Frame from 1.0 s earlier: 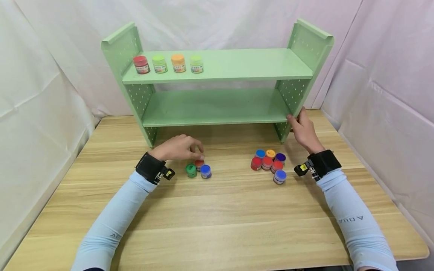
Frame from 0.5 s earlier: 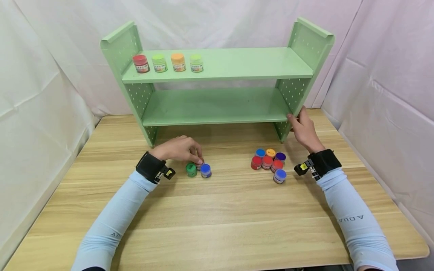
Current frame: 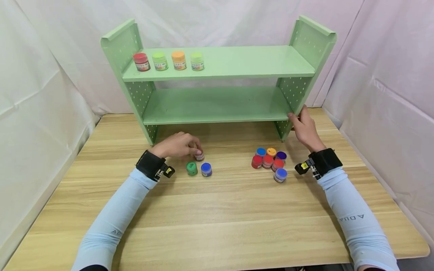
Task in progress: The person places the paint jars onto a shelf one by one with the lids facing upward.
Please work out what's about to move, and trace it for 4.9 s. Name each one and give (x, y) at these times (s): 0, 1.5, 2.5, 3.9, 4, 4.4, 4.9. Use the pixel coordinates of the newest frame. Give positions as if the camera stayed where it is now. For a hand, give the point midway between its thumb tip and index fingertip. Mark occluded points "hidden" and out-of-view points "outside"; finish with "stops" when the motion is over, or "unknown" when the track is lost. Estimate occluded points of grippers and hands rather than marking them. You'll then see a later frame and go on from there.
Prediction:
reddish-brown paint jar: (199, 155) (199, 150) (201, 148) (212, 125) (212, 121) (214, 107) (216, 87)
left hand: (200, 152) (202, 152) (203, 149) (214, 126) (215, 123) (216, 106) (217, 86)

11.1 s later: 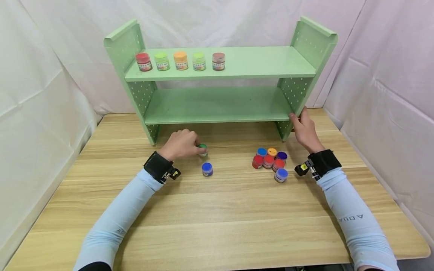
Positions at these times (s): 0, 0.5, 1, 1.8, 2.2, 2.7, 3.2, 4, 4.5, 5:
dark green paint jar: (203, 151) (204, 151) (204, 151) (205, 147) (209, 139) (221, 121) (235, 97) (238, 67) (240, 65) (241, 61)
left hand: (199, 152) (200, 153) (204, 152) (206, 148) (210, 139) (222, 121) (236, 97) (239, 64) (242, 63) (243, 59)

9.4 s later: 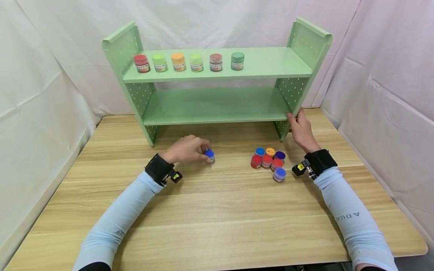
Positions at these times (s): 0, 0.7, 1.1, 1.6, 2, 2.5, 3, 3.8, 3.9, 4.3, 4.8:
blue paint jar: (210, 157) (211, 156) (211, 157) (215, 150) (230, 134) (251, 106) (259, 72) (262, 65) (262, 64) stops
left hand: (210, 158) (212, 158) (211, 158) (215, 151) (230, 134) (253, 105) (261, 69) (264, 62) stops

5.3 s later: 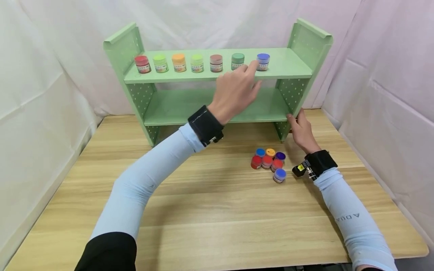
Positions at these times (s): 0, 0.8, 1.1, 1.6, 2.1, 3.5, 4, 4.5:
left hand: (259, 74) (205, 117) (189, 113) (146, 97) (129, 98) (139, 106) stops
right hand: (294, 107) (293, 108) (293, 108) (294, 107) (293, 107) (296, 112) (277, 140) (270, 154)

